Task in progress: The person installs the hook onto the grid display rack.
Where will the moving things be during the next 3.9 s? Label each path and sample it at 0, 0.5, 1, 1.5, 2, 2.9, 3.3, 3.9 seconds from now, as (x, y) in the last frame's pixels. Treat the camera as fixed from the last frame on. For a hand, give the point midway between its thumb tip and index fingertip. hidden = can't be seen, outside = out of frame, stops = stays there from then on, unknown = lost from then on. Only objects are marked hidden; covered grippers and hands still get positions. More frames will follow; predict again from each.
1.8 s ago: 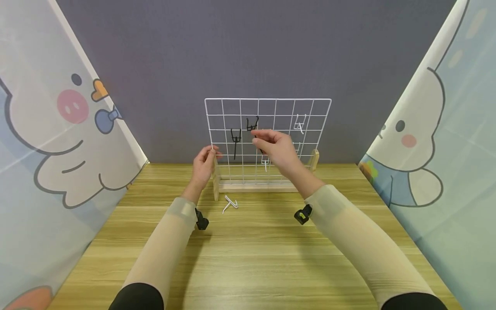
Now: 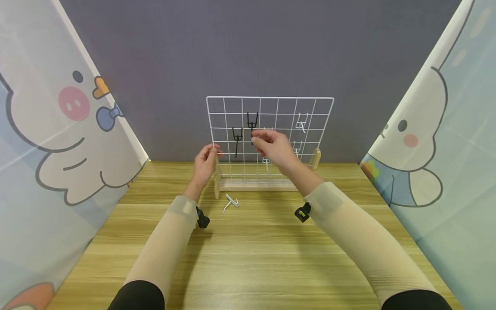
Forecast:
right hand: (250, 136) (260, 165) (263, 195) (255, 204) (243, 199) (235, 204) stops

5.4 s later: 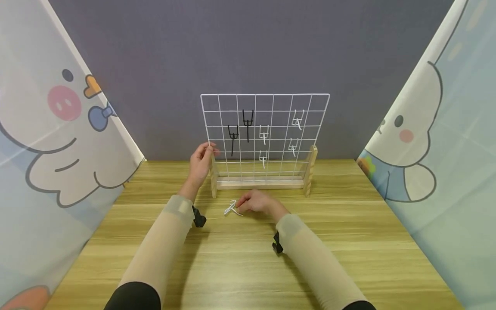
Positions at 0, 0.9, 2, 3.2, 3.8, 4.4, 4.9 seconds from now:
white metal hook: (231, 208) (231, 206) (256, 191) (310, 137) (312, 129) (310, 133) (310, 134)
right hand: (235, 213) (233, 213) (258, 201) (311, 142) (313, 132) (311, 135) (317, 134)

